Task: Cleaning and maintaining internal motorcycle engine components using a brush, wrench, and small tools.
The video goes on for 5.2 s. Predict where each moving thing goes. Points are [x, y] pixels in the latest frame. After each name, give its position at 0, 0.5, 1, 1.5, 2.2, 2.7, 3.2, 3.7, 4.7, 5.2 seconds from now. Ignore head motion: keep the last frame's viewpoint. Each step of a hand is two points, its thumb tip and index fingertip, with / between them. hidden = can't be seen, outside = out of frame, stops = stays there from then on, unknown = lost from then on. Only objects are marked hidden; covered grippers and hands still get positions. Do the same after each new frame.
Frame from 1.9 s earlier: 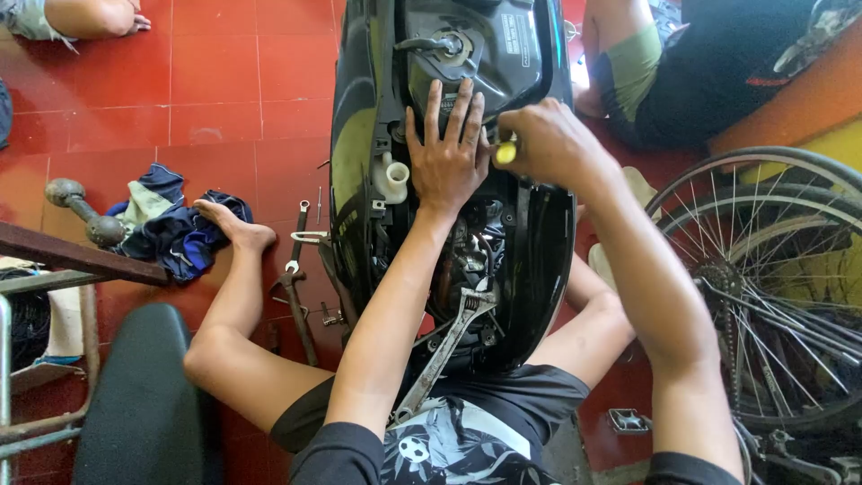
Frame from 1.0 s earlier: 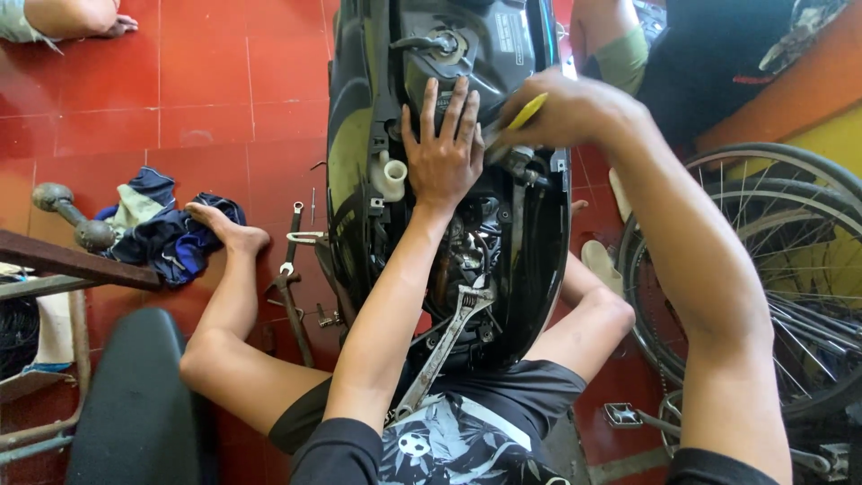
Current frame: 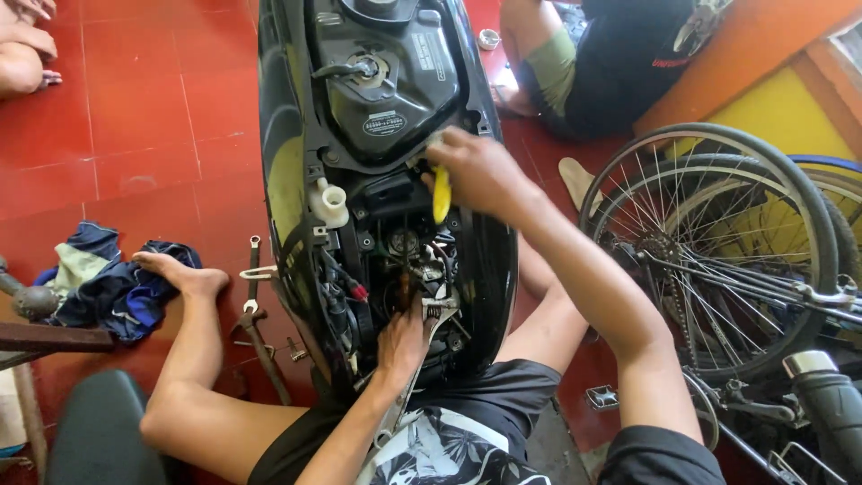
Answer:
yellow-handled paintbrush: [442, 183] [488, 160] [490, 164] [493, 159] [510, 151] [511, 146] [505, 150] stops
wooden-handled screwdriver: [405, 279] [405, 279] [405, 279] [416, 269] [430, 280] [424, 236] [445, 201] [475, 202] [485, 199] [490, 200]
left hand: [432, 322]/[419, 296] [445, 318]/[423, 291] [430, 343]/[426, 329] [429, 289]/[411, 284] [428, 303]/[425, 301] [424, 250]/[416, 224] [450, 207]/[453, 198] [490, 198]/[482, 180] [496, 194]/[477, 178] [497, 192]/[477, 173]
right hand: [431, 177]/[434, 161] [467, 142]/[478, 150] [469, 139]/[484, 150] [471, 136]/[486, 145] [497, 129]/[491, 139] [507, 125]/[491, 135] [494, 131]/[485, 141] stops

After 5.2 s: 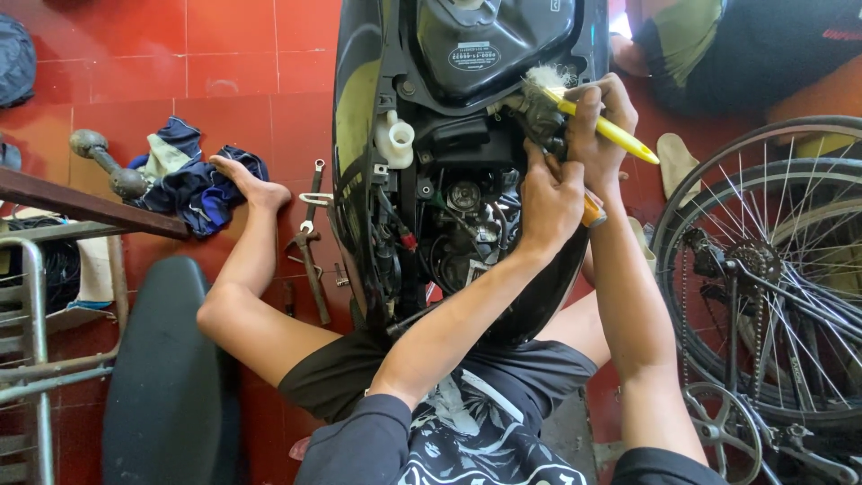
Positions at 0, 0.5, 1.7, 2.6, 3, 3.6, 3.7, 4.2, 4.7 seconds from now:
yellow-handled paintbrush: [593, 120] [595, 119] [597, 119] [604, 126] [545, 181] [547, 251] [557, 245] [542, 203] [491, 225]
wooden-handled screwdriver: [562, 175] [565, 173] [567, 169] [530, 184] [479, 207] [515, 212] [518, 213] [501, 170] [472, 181]
left hand: [573, 168]/[555, 141] [573, 165]/[556, 139] [569, 155]/[560, 140] [544, 182]/[539, 150] [489, 233]/[487, 188] [522, 219]/[517, 227] [496, 180]/[502, 181] [492, 138]/[496, 140] [476, 147]/[485, 147]
right hand: [588, 91]/[573, 104] [588, 89]/[573, 101] [591, 90]/[571, 103] [622, 98]/[581, 103] [527, 176]/[527, 160] [527, 266]/[529, 217] [526, 249]/[525, 208] [506, 194]/[511, 154] [468, 205]/[483, 170]

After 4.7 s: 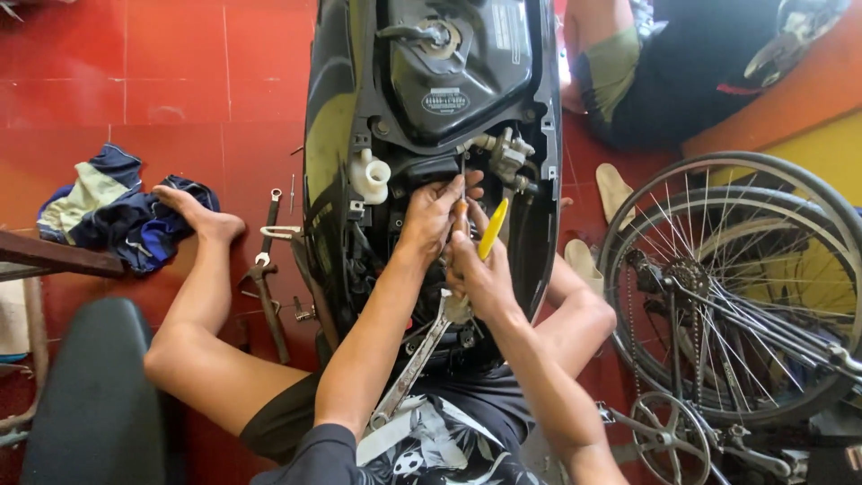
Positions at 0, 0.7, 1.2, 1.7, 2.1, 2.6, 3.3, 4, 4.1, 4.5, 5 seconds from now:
yellow-handled paintbrush: [482, 253] [552, 297] [500, 298] [480, 296] [481, 294] [484, 294] [488, 293] [524, 290] [525, 291] [552, 286] [554, 282]
wooden-handled screwdriver: [461, 212] [518, 245] [493, 239] [484, 235] [483, 234] [485, 235] [490, 234] [510, 238] [512, 239] [527, 238] [529, 237]
left hand: [463, 179]/[470, 179] [485, 171]/[505, 144] [501, 128]/[494, 135] [494, 130]/[489, 137] stops
right hand: [461, 235]/[472, 201] [526, 282]/[543, 249] [482, 273]/[501, 234] [465, 268]/[495, 231] [464, 268]/[495, 231] [467, 267]/[497, 230] [472, 268]/[498, 231] [504, 270]/[513, 228] [507, 271]/[514, 229] [529, 269]/[528, 228] [530, 270]/[529, 227]

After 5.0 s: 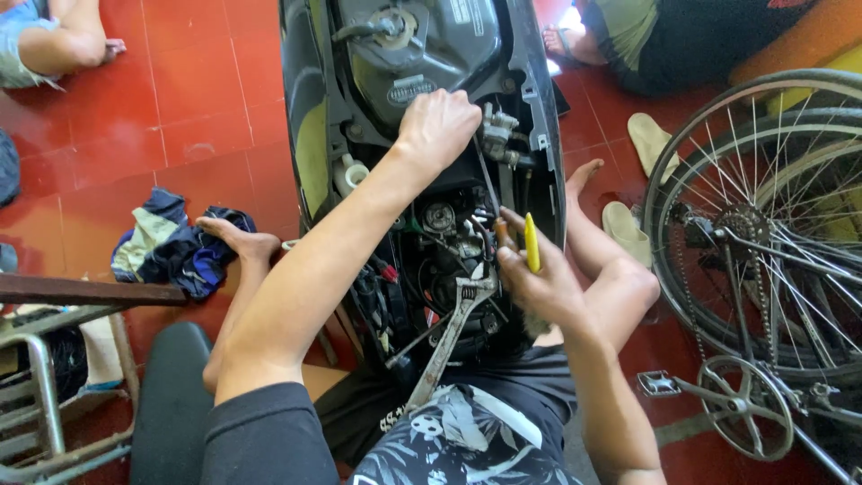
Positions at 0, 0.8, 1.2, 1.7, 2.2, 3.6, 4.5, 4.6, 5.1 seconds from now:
yellow-handled paintbrush: [533, 265] [517, 274] [537, 263] [533, 265] [513, 271] [532, 269] [524, 264] stops
left hand: [454, 118]/[450, 126] [455, 122]/[455, 132] [452, 124]/[448, 138] [451, 126]/[451, 133] [462, 120]/[468, 139] [455, 124]/[464, 136] [455, 119]/[454, 130] stops
right hand: [504, 257]/[501, 211] [488, 260]/[492, 218] [507, 252]/[507, 209] [505, 256]/[505, 213] [483, 257]/[484, 223] [504, 258]/[500, 216] [498, 249]/[496, 207] stops

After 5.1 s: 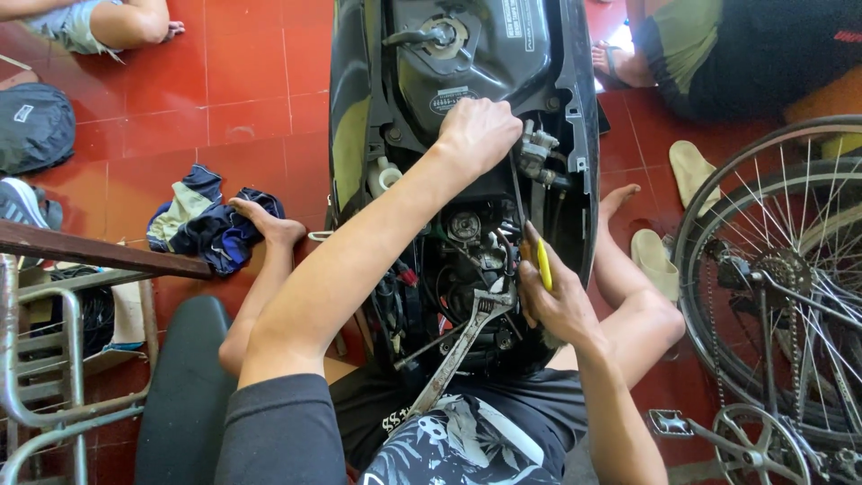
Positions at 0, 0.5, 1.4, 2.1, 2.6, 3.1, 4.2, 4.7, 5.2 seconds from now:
yellow-handled paintbrush: [548, 286] [560, 317] [545, 322] [525, 315] [510, 308] [495, 300] [490, 298] [488, 306] [495, 297]
wooden-handled screwdriver: [524, 242] [526, 275] [523, 272] [510, 266] [501, 264] [489, 259] [483, 264] [480, 264] [485, 252]
left hand: [496, 131]/[492, 140] [498, 134]/[495, 143] [502, 170]/[505, 166] [517, 176]/[520, 163] [525, 173]/[525, 166] [509, 204]/[510, 178] [470, 337]/[452, 331] [454, 319]/[449, 349] [449, 316]/[459, 312]
right hand: [524, 268]/[524, 223] [533, 302]/[524, 262] [523, 302]/[529, 263] [510, 290]/[520, 252] [501, 284]/[510, 251] [492, 275]/[504, 244] [477, 283]/[496, 241] [467, 290]/[487, 250] [472, 276]/[488, 238]

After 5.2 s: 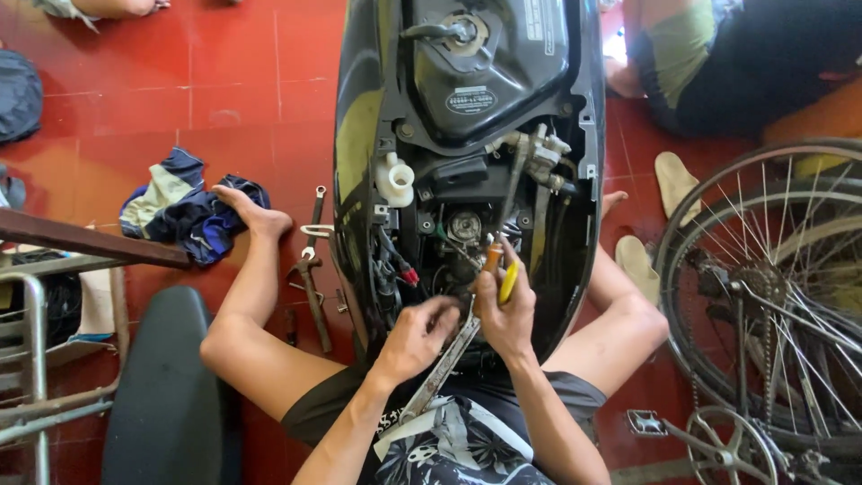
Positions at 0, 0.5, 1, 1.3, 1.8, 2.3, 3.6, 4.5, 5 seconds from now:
yellow-handled paintbrush: [504, 295] [500, 316] [497, 299] [479, 276] [532, 274] [525, 269] [476, 299] [484, 365] [467, 323]
wooden-handled screwdriver: [496, 249] [503, 242] [485, 255] [463, 252] [447, 254] [492, 263] [447, 287] [494, 318] [559, 254]
left hand: [456, 312]/[464, 308] [503, 237]/[508, 219] [471, 279]/[466, 249] [443, 313]/[427, 274] [437, 300]/[424, 268] [477, 314]/[469, 279] [458, 319]/[446, 309] [474, 354]/[469, 342] [474, 351]/[461, 318]
right hand: [481, 272]/[499, 235] [478, 303]/[487, 282] [485, 281]/[482, 281] [458, 270]/[452, 270] [528, 254]/[500, 264] [504, 259]/[494, 256] [458, 304]/[452, 304] [479, 303]/[456, 317] [543, 252]/[539, 257]

